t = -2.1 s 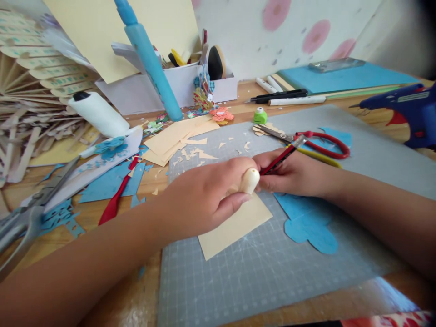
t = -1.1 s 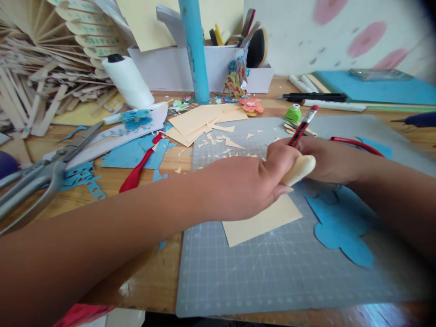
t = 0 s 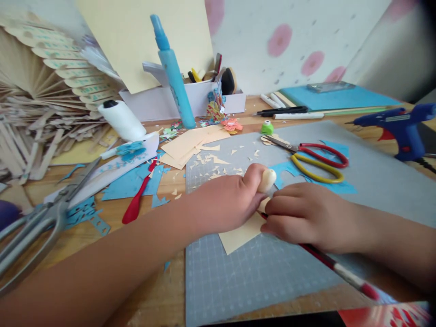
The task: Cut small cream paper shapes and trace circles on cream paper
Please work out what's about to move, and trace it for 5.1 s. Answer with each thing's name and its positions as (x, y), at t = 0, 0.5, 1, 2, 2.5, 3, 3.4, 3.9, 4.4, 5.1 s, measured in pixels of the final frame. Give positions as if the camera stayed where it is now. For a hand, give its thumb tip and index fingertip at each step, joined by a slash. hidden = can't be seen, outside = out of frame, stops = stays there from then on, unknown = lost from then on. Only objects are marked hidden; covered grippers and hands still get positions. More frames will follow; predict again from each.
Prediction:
red and black pencil: (312, 251) (278, 257) (282, 257) (317, 221) (332, 160) (272, 212) (275, 200) (275, 201) (279, 188) (268, 187)
cream plastic cap: (266, 182) (266, 182) (265, 181) (266, 181) (249, 179) (216, 208) (211, 200) (223, 203) (229, 203) (230, 197)
cream paper sheet with traced circles: (242, 232) (242, 232) (242, 232) (242, 232) (242, 232) (237, 208) (242, 198) (245, 199) (242, 206) (242, 206)
left hand: (263, 195)/(259, 186) (264, 194)/(258, 184) (263, 194)/(258, 183) (262, 193)/(259, 181) (247, 190)/(243, 184) (224, 219)/(222, 207) (215, 207)/(216, 202) (225, 212)/(226, 205) (232, 212)/(224, 206) (233, 213)/(223, 204)
right hand: (270, 219)/(271, 230) (259, 218)/(259, 229) (265, 218)/(268, 234) (279, 208)/(294, 226) (289, 171)/(300, 175) (251, 220)/(238, 207) (257, 210)/(241, 194) (256, 211)/(242, 196) (257, 204)/(237, 210) (237, 210)/(243, 214)

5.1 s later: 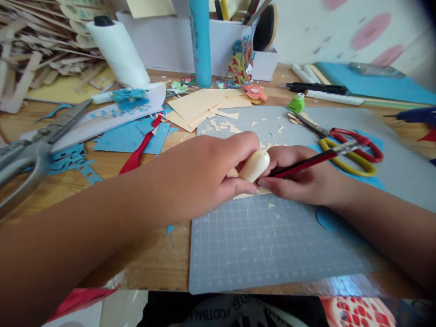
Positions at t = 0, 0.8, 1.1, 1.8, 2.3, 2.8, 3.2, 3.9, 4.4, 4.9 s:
red and black pencil: (307, 163) (268, 129) (242, 123) (302, 111) (280, 267) (266, 269) (281, 264) (349, 174) (399, 107) (292, 178)
cream plastic cap: (253, 168) (252, 166) (253, 168) (253, 170) (254, 171) (256, 169) (257, 169) (228, 142) (259, 138) (240, 174)
cream paper sheet with traced circles: (262, 188) (262, 188) (262, 188) (262, 188) (262, 188) (262, 188) (262, 188) (262, 188) (262, 188) (261, 169)
left hand: (254, 187)/(243, 175) (253, 187)/(238, 178) (252, 188)/(238, 178) (251, 189)/(236, 181) (250, 189)/(237, 182) (254, 189)/(236, 184) (252, 190)/(239, 184) (233, 155)/(255, 153) (288, 146)/(269, 143) (257, 185)/(243, 184)
right hand: (257, 185)/(265, 190) (237, 172)/(247, 173) (239, 172)/(242, 175) (268, 137)/(276, 137) (249, 217)/(253, 228) (245, 220)/(245, 237) (259, 218)/(260, 237) unknown

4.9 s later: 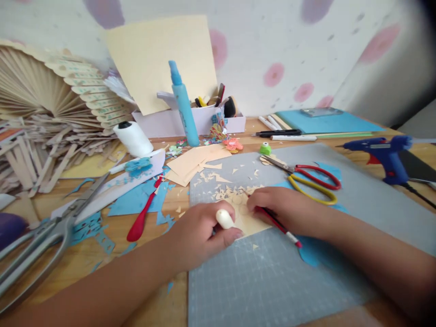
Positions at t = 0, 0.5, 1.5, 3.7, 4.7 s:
red and black pencil: (271, 218) (294, 201) (284, 207) (322, 175) (265, 212)
cream plastic cap: (226, 223) (215, 213) (243, 214) (247, 206) hidden
cream paper sheet with traced circles: (244, 214) (241, 232) stops
left hand: (240, 232)/(230, 231) (236, 222)/(220, 226) (258, 227)/(241, 227) (255, 230)/(237, 225) (246, 228)/(239, 220)
right hand: (262, 215)/(260, 222) (264, 200)/(266, 203) (254, 225)/(260, 220) (317, 163)/(294, 174) (234, 211)/(232, 219)

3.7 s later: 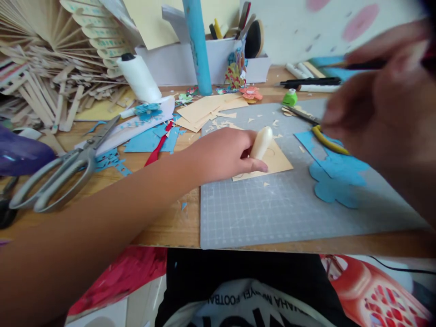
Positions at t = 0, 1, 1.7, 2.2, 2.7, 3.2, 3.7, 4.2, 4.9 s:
red and black pencil: (388, 64) (284, 141) (300, 149) (306, 146) (309, 149) (310, 149) (301, 183) (294, 211) (257, 224)
left hand: (265, 170)/(247, 165) (256, 164)/(250, 160) (252, 164)/(250, 163) (254, 166)/(250, 164) (256, 163)/(250, 165) (257, 165)/(251, 163) stops
right hand: (389, 40)/(338, 77) (249, 133)/(245, 148) (256, 124)/(240, 144) (258, 125)/(246, 150) (252, 128)/(244, 146) (254, 134)/(247, 149) unknown

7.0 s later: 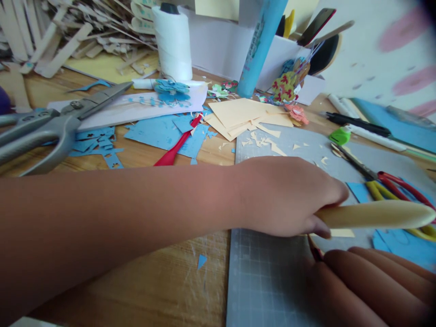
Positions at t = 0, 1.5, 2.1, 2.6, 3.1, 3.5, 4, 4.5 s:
red and black pencil: hidden (313, 316) (349, 251) (377, 199) (382, 198) (387, 198) (388, 200) (389, 203)
cream plastic cap: (368, 215) (371, 214) (345, 131) (294, 147) stops
left hand: (327, 231)/(314, 221) (322, 224)/(319, 222) (330, 177)/(316, 171) (296, 173)/(289, 168) (294, 173)/(285, 168) (294, 174)/(286, 168) (295, 174)/(288, 168) (295, 174)/(291, 165)

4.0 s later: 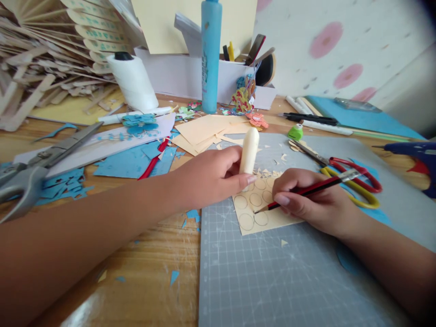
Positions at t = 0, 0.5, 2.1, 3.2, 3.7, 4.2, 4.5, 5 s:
red and black pencil: (308, 191) (310, 193) hidden (360, 199) outside (415, 213) (416, 210) (389, 169)
cream plastic cap: (249, 155) (249, 155) (285, 202) (290, 203) (288, 201) (327, 200) (334, 202) (324, 201)
left hand: (251, 179)/(249, 174) (251, 179)/(251, 171) (294, 213)/(284, 208) (288, 212)/(288, 209) (285, 212)/(281, 212) (290, 200)/(280, 186) (325, 188)/(320, 200) (329, 186)/(314, 196)

